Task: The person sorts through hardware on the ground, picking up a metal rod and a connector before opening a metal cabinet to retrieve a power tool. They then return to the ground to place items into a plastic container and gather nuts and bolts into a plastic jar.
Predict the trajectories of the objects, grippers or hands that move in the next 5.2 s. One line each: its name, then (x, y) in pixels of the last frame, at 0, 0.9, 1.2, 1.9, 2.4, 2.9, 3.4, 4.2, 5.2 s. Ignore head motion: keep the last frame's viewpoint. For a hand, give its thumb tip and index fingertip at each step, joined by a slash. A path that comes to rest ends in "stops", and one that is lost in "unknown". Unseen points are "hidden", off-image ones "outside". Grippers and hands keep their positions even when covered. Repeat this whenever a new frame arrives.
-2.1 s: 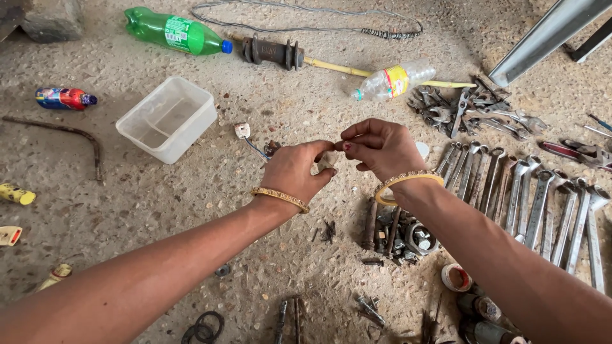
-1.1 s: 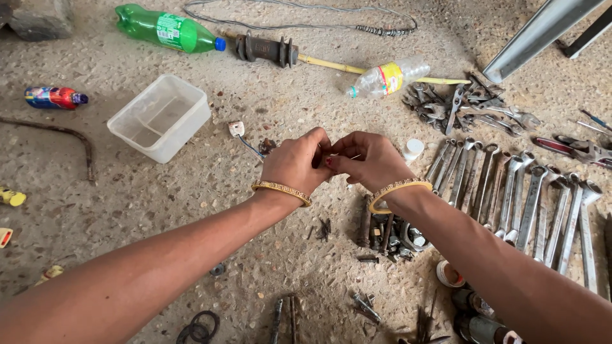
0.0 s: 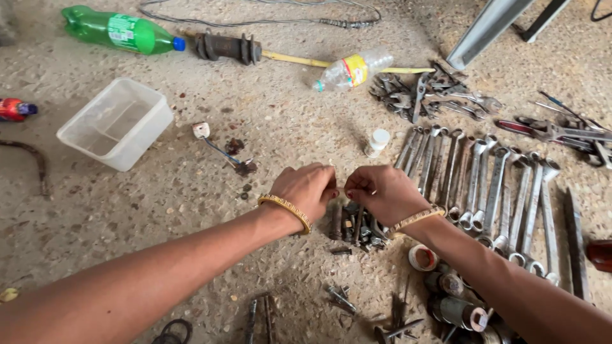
translucent plastic container: (115, 123) (115, 123) (115, 123) (115, 123) (115, 123) (115, 123) (114, 122) (41, 110) (63, 96)
white plug with blue wire: (202, 131) (202, 131) (202, 131) (202, 131) (202, 131) (206, 127) (287, 113) (281, 113) (281, 113)
small clear plastic packet: (341, 195) (385, 275) (384, 275) hidden hidden hidden hidden hidden hidden
left hand: (332, 192)/(327, 186) (364, 280)/(367, 266) (359, 271)/(356, 248) (156, 198)/(152, 176) (138, 218)/(138, 201) (140, 206)/(140, 191) (142, 178)/(141, 163) (71, 153)/(72, 142) (237, 141)/(225, 110)
right hand: (352, 193)/(349, 189) (394, 267)/(394, 264) (387, 261)/(389, 258) (274, 177)/(273, 175) (228, 181)/(218, 157) (213, 160)/(218, 139) (289, 160)/(290, 132) (291, 156)/(297, 126) (297, 74)/(304, 50)

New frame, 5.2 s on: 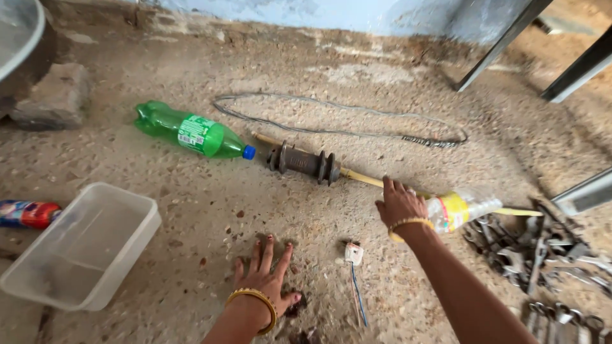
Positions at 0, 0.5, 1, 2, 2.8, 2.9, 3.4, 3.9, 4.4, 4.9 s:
translucent plastic container: (84, 247) (84, 247) (84, 247) (84, 247) (84, 247) (84, 247) (84, 247) (84, 247) (84, 247) (101, 257)
long bamboo stick: (384, 183) (396, 140) (478, 250) outside outside outside outside outside hidden hidden
left hand: (299, 295)/(289, 243) (295, 296)/(287, 244) (314, 279)/(304, 257) unknown
right hand: (377, 203)/(388, 177) (406, 144)/(397, 134) (467, 258)/(438, 229) unknown

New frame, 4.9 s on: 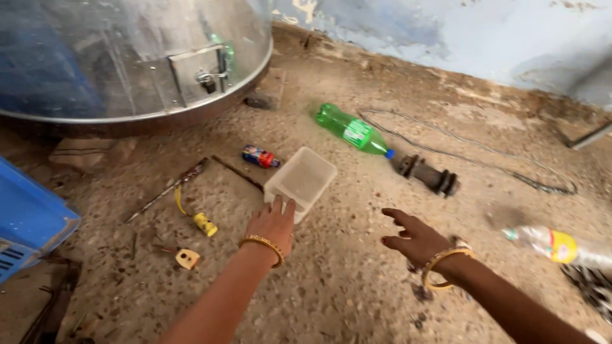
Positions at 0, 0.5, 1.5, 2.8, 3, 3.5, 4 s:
translucent plastic container: (300, 182) (319, 183) (328, 184) stops
bent rusty metal rod: (247, 178) (247, 178) (251, 181) (286, 188) (266, 191) (275, 199) (346, 192)
left hand: (286, 234)/(291, 201) (313, 231)/(309, 201) (269, 235)/(254, 222) (203, 237)/(203, 231) (191, 251)/(182, 239) (265, 218)/(256, 217) (345, 199)/(348, 198)
right hand: (383, 238)/(383, 212) (338, 235)/(342, 199) (327, 240)/(328, 228) (312, 209)/(305, 203) (289, 209)/(286, 203) (315, 223)/(310, 216) (387, 225)/(382, 214)

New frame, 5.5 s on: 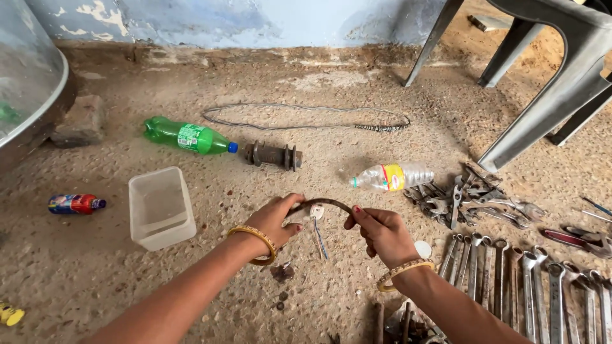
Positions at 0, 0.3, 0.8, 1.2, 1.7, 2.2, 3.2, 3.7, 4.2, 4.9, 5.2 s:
bent rusty metal rod: (325, 201) (325, 218) (322, 247) (460, 269) outside hidden hidden hidden hidden hidden hidden
left hand: (299, 227)/(301, 202) (275, 239)/(287, 234) (260, 227)/(262, 220) (405, 239)/(404, 217) outside outside outside outside outside outside outside
right hand: (356, 213)/(347, 229) (355, 229)/(350, 219) (379, 244)/(379, 241) (539, 325)/(518, 321) outside outside (314, 261)/(315, 250) (298, 285)/(297, 278) outside unknown

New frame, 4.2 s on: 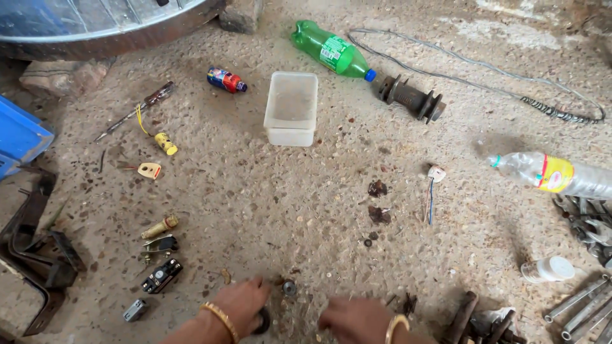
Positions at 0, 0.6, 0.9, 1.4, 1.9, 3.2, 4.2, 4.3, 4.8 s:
bunch of black rings: (259, 320) (269, 286) (281, 264) (365, 252) (433, 258) (426, 254) stops
pair of long bolts: hidden hidden hidden (441, 277) (451, 250) stops
small round metal bearing: (289, 288) (289, 288) (289, 288) (289, 288) (289, 288) (293, 285) (321, 278) (318, 277) (385, 290)
left hand: (252, 321)/(260, 298) (264, 283)/(263, 275) (278, 263)/(277, 252) (361, 251)/(357, 243) (431, 256)/(420, 244) (288, 294)/(288, 277) (317, 278)/(320, 275) (316, 278)/(320, 274) (385, 297)/(382, 291)

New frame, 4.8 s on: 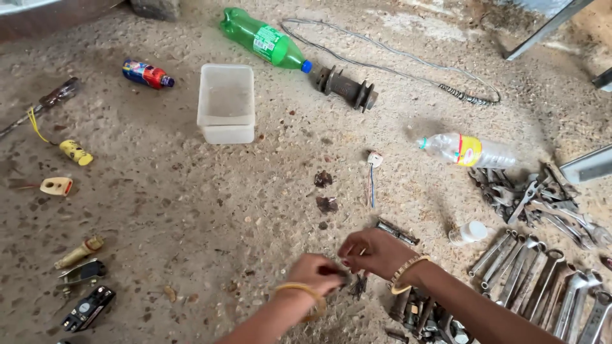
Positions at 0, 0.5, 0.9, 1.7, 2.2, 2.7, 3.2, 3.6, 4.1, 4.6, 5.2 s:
translucent plastic container: (227, 103) (227, 103) (227, 103) (227, 103) (236, 106) (241, 121) (245, 117) (232, 105) (236, 112) (236, 108) (248, 118)
small round metal bearing: (341, 276) (360, 270) (335, 244) hidden hidden hidden hidden hidden hidden hidden hidden
left hand: (342, 283)/(339, 278) (352, 272)/(348, 260) (312, 256)/(312, 247) (202, 174)/(198, 151) (229, 148)/(225, 137) (218, 155)/(215, 142) (242, 158)/(243, 143) (237, 143)/(237, 128) (243, 152)/(238, 133) (243, 150)/(240, 129) (253, 156)/(249, 138)
right hand: (346, 260)/(344, 257) (363, 269)/(362, 270) (334, 243)/(335, 244) (307, 240)/(307, 237) (306, 198)/(307, 186) (292, 172)/(294, 141) (320, 138)/(325, 106) (335, 121)/(345, 88) (338, 120)/(359, 87) (336, 136)/(349, 105) (308, 79)/(326, 48)

